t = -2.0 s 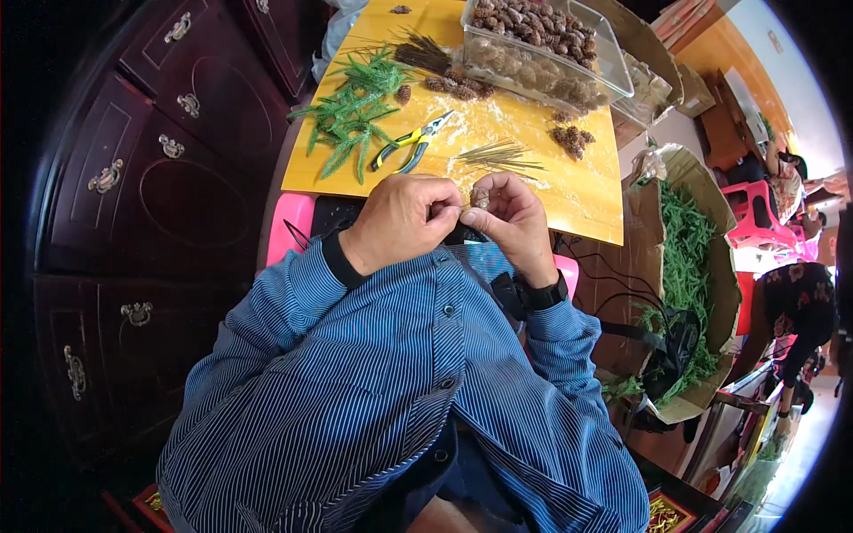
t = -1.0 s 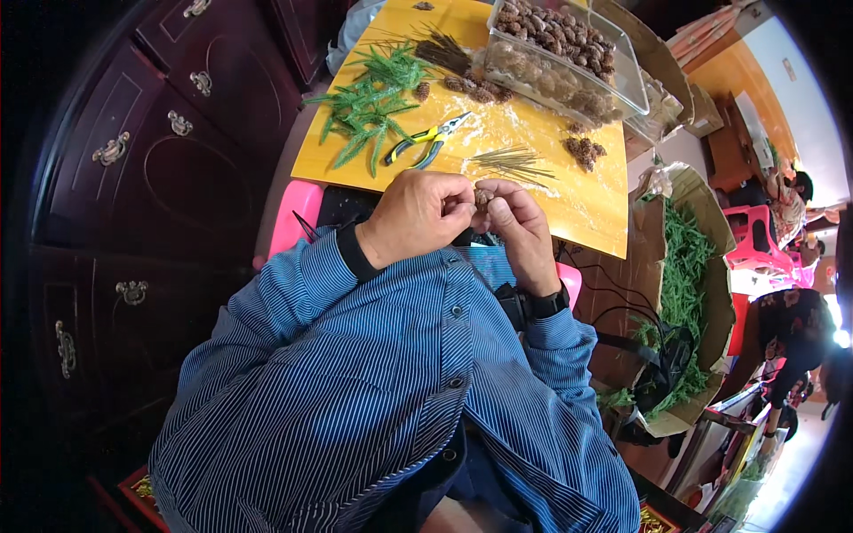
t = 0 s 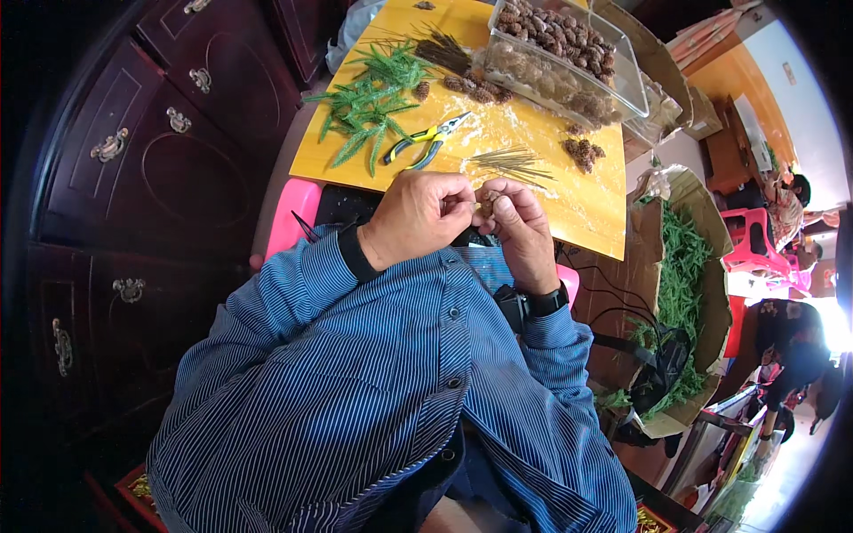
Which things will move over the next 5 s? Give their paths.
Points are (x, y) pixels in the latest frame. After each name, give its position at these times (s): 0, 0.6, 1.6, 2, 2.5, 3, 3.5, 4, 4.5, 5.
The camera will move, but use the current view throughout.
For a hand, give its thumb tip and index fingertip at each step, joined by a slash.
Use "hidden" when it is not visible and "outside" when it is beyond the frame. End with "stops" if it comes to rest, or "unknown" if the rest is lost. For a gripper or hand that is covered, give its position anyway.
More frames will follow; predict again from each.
small brown pine cone with thin wire: (489, 204) (486, 205) (487, 206) (490, 211) (495, 211) (499, 210) (488, 223) (472, 219) (469, 224) (476, 216)
left hand: (470, 205)/(465, 208) (467, 209)/(460, 209) (469, 205)/(466, 208) (468, 204)/(467, 206) (472, 205)/(466, 209) (474, 203)/(468, 207) (472, 202)/(465, 201) (463, 195)/(457, 191) (470, 205)/(472, 190) (465, 198)/(463, 189)
right hand: (501, 200)/(487, 185) (499, 197)/(484, 187) (507, 186)/(486, 187) (509, 189)/(489, 190) (511, 198)/(496, 185) (513, 202)/(497, 182) (509, 208)/(493, 202) (488, 199)/(472, 202) (483, 205)/(467, 213) (489, 198)/(476, 204)

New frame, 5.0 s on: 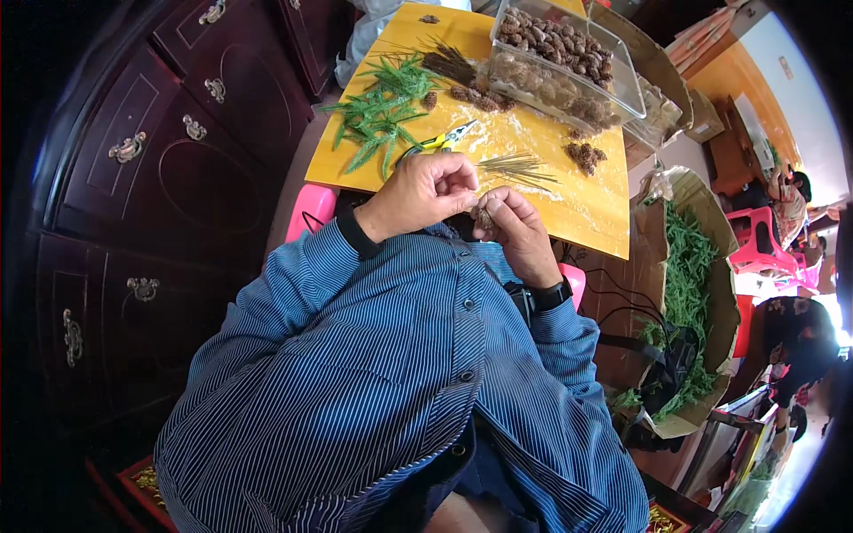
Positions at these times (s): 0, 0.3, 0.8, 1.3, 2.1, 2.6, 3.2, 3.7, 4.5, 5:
small brown pine cone with thin wire: (484, 217) (502, 200) (495, 202) (486, 205) (488, 202) (485, 202) (497, 210) (496, 216) (500, 218) (479, 227)
left hand: (473, 200)/(471, 191) (472, 203)/(465, 201) (480, 214)/(469, 214) (479, 209)/(462, 212) (477, 202)/(459, 207) (475, 201)/(458, 208) (477, 208)/(471, 210) (480, 204)/(471, 202) (484, 208)/(480, 206) (478, 203)/(478, 193)
right hand: (496, 200)/(483, 206) (519, 186)/(507, 186) (509, 188)/(501, 186) (502, 185)/(492, 190) (504, 188)/(498, 189) (501, 195)/(495, 190) (514, 199)/(506, 193) (516, 204)/(505, 198) (517, 212)/(510, 207) (497, 212)/(487, 211)

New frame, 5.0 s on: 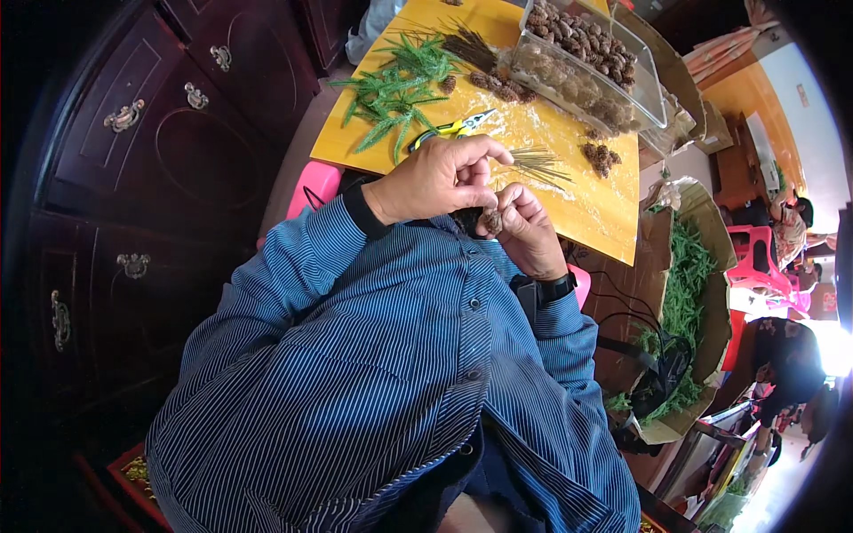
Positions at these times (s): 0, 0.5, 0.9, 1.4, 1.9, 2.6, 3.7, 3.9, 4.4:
small brown pine cone with thin wire: (492, 221) (489, 224) (488, 223) (487, 221) (487, 209) (497, 208) (488, 210) (493, 202) (523, 192)
left hand: (493, 196)/(495, 186) (494, 205)/(495, 206) (492, 206)/(490, 210) (491, 204)/(487, 210) (490, 188)/(487, 193) (487, 186)/(487, 182) (480, 192)/(474, 188) (479, 179)/(475, 174) (457, 155)/(453, 125)
right hand: (512, 208)/(501, 205) (507, 208)/(501, 207) (499, 208)/(497, 208) (498, 207)/(496, 209) (503, 198)/(493, 189) (509, 195)/(489, 195) (492, 199)/(484, 198) (501, 193)/(491, 194) (538, 189)/(527, 185)

